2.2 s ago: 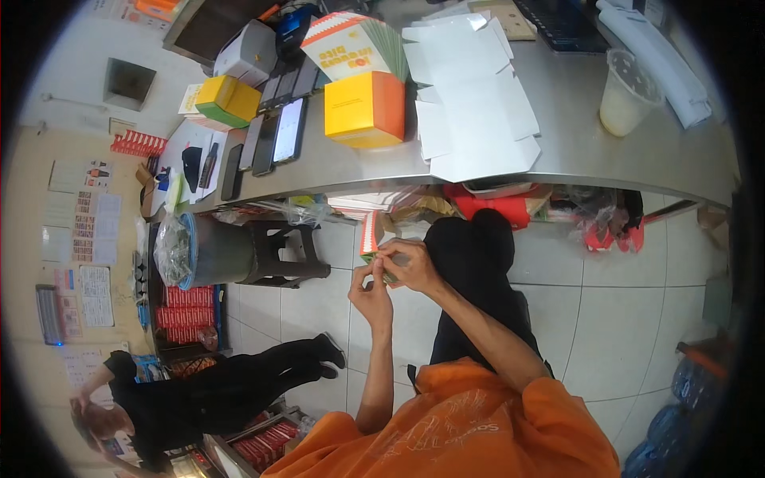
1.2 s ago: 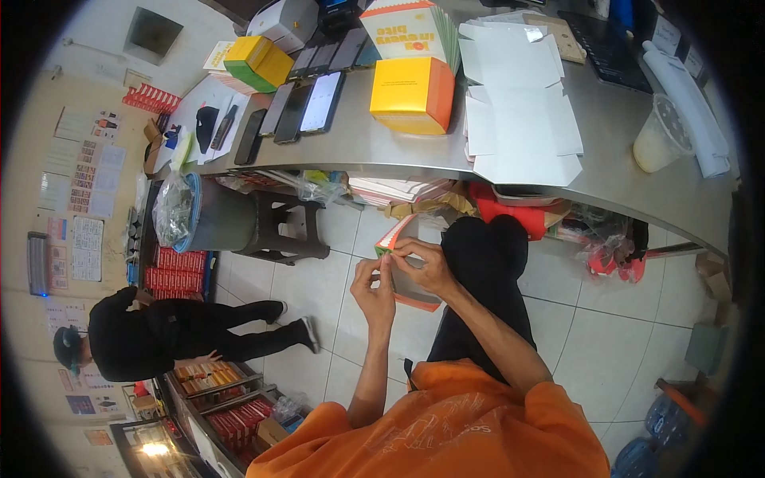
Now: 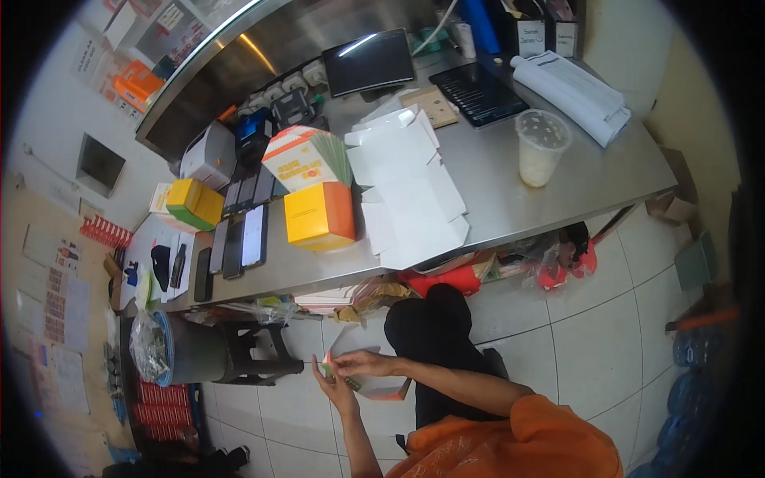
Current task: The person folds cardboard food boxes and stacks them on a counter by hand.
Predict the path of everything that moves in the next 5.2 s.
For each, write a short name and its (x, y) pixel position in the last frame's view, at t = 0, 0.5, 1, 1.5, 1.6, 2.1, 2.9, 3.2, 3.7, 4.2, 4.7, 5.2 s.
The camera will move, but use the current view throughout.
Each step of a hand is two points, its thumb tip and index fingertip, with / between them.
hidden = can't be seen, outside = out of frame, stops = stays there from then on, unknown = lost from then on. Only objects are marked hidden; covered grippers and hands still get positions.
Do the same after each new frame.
yellow, orange and green cardboard food box: (359, 378) (344, 386) (348, 380) (347, 360) (340, 359) (351, 366) (340, 364) (342, 366) (324, 362) (345, 356) (391, 367) (373, 358)
left hand: (330, 363)/(328, 361) (298, 364)/(304, 368) (314, 356)/(325, 355) (340, 356)/(341, 350) (338, 358)/(336, 352) (332, 354)/(331, 348) (349, 352)/(346, 346) (346, 351)/(343, 345) (339, 354)/(334, 349) (365, 352)/(352, 342) (345, 351)/(350, 349) (336, 364)/(334, 361)
right hand: (339, 374)/(330, 367) (345, 359)/(341, 351) (341, 360)/(340, 356) (348, 348)/(344, 344) (346, 351)/(342, 347) (350, 347)/(347, 342) (350, 344)/(349, 344) (351, 348)/(350, 344) (352, 350)/(345, 345) (355, 351)/(355, 343) (357, 336)/(366, 337) (350, 348)/(367, 357)

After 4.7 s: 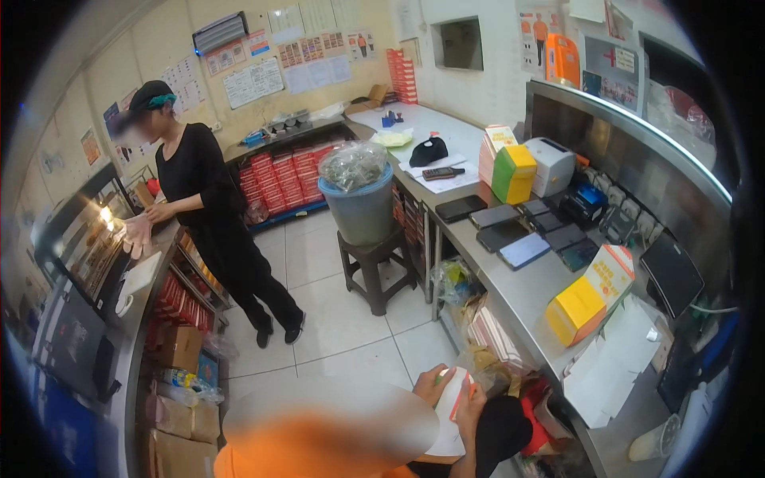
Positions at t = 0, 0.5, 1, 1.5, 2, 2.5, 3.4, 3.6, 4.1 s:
yellow, orange and green cardboard food box: (449, 412) (451, 393) (453, 374) (454, 355) (459, 375) (579, 283) stops
left hand: (453, 370)/(451, 372) (438, 367)/(437, 364) (409, 337)/(412, 309) (448, 361)/(451, 337) (451, 388)/(465, 353) (585, 275)/(576, 267) (587, 281)/(574, 265) (563, 309)/(564, 287) (444, 419)/(446, 405)
right hand: (467, 375)/(466, 381) (453, 373)/(445, 388) (404, 392)/(411, 378) (442, 368)/(446, 358) (481, 373)/(483, 370) (577, 293)/(609, 288) (551, 394)/(580, 369) (556, 390)/(575, 376) (565, 400)/(589, 380)

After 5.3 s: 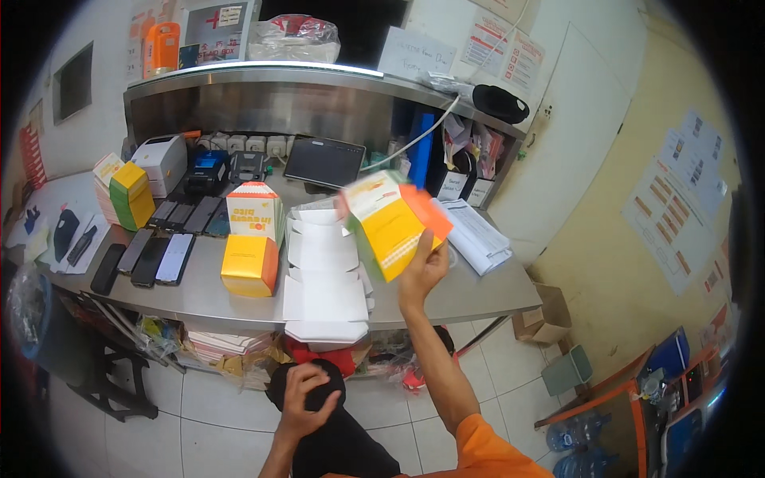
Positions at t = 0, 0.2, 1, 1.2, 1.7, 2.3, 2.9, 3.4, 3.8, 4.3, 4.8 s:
yellow, orange and green cardboard food box: (394, 223) (355, 316) (178, 392) (221, 391) (224, 412) (237, 414) (232, 402) (231, 394) (225, 393) (236, 395) (228, 408)
left hand: (338, 394)/(325, 376) (334, 362)/(314, 345) (210, 425)/(207, 420) (220, 413)/(214, 401) (201, 407)/(200, 404) (219, 397)/(217, 395) (222, 397)/(223, 396) (227, 394)/(226, 393) (222, 395)/(221, 392) (221, 406)/(225, 406) (223, 405)/(227, 406)
right hand: (423, 229)/(412, 233) (363, 305)/(353, 299) (209, 411)/(210, 403) (210, 377)/(215, 392) (217, 382)/(216, 381) (229, 388)/(228, 383) (228, 391)/(227, 388) (231, 389)/(228, 387) (230, 393)/(221, 384) (227, 400)/(222, 397) (225, 401)/(225, 400)

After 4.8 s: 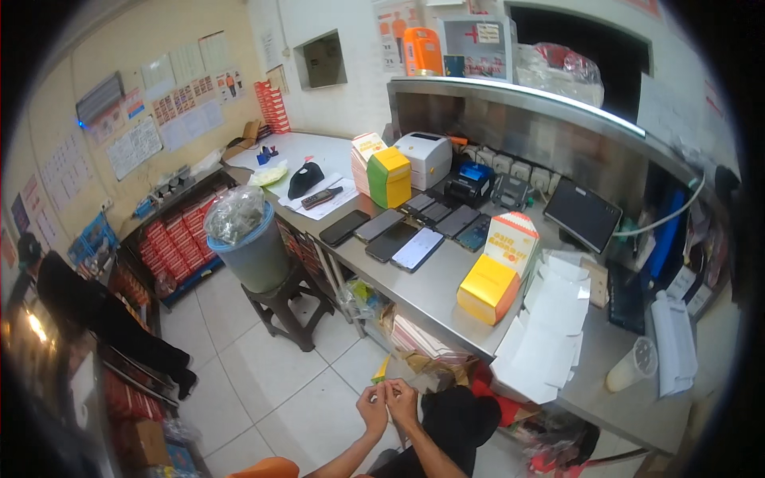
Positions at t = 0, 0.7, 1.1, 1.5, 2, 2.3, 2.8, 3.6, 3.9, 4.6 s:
yellow, orange and green cardboard food box: (384, 390) (383, 402) (384, 397) (379, 391) (380, 402) (378, 405) (373, 386) (362, 387) (365, 386) (381, 385)
left hand: (381, 385)/(384, 387) (380, 386)/(375, 386) (384, 390)/(380, 390) (373, 390)/(369, 386) (356, 380)/(349, 378) (379, 374)/(376, 376) (390, 386)/(390, 379) (381, 385)/(379, 380) (378, 382)/(380, 377) (390, 382)/(390, 380)
right hand: (387, 384)/(387, 382) (383, 385)/(384, 384) (385, 391)/(385, 387) (380, 397)/(377, 387) (402, 378)/(409, 371) (390, 383)/(390, 379) (395, 380)/(396, 378) (388, 388)/(385, 385) (392, 385)/(389, 382) (401, 385)/(399, 382)

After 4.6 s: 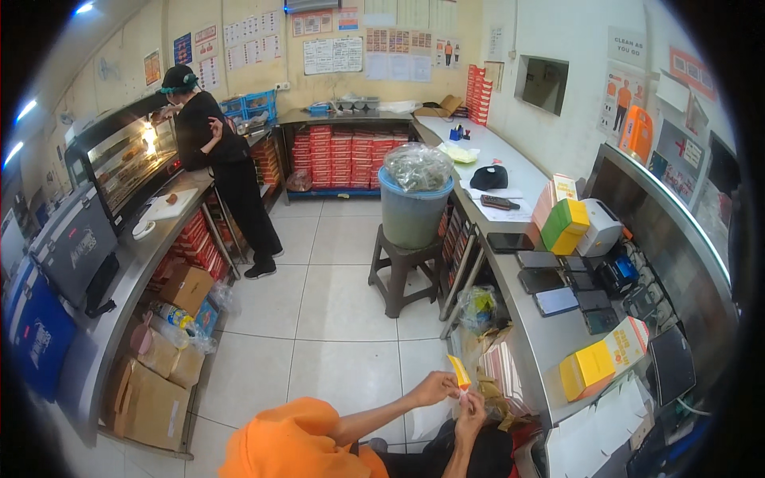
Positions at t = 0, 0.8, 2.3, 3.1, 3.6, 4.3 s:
yellow, orange and green cardboard food box: (449, 388) (458, 387) (470, 391) (454, 398) (452, 397) (459, 399)
left hand: (458, 391)/(460, 390) (454, 394)/(462, 385) (440, 394)/(444, 390) (440, 381)/(434, 387) (437, 387)/(433, 388) (443, 383)/(433, 375)
right hand: (464, 399)/(465, 396) (455, 397)/(457, 391) (455, 395)/(455, 395) (441, 388)/(441, 386) (441, 392)/(441, 389) (450, 397)/(460, 392)

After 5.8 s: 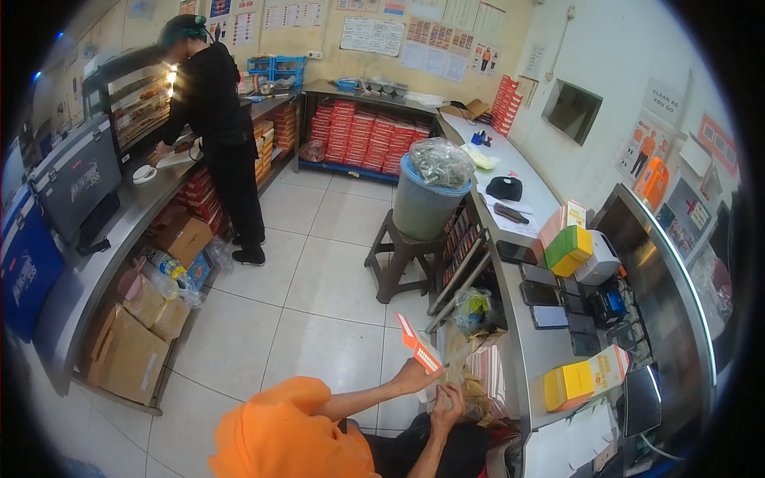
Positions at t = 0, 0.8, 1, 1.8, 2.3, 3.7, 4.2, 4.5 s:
yellow, orange and green cardboard food box: (423, 349) (420, 351) (421, 350) (405, 354) (424, 372) (429, 362) (477, 369) (453, 368)
left hand: (444, 370)/(435, 368) (442, 375)/(435, 371) (441, 377)/(435, 372) (431, 380)/(427, 374) (433, 385)/(434, 380) (442, 389)/(445, 383) (437, 363)/(436, 332) (455, 343)/(452, 341)
right hand: (439, 390)/(444, 387) (440, 387)/(443, 387) (438, 387)/(443, 388) (428, 388)/(431, 384) (447, 390)/(448, 388) (452, 379)/(454, 376) (467, 386)/(471, 387) (459, 385)/(459, 390)

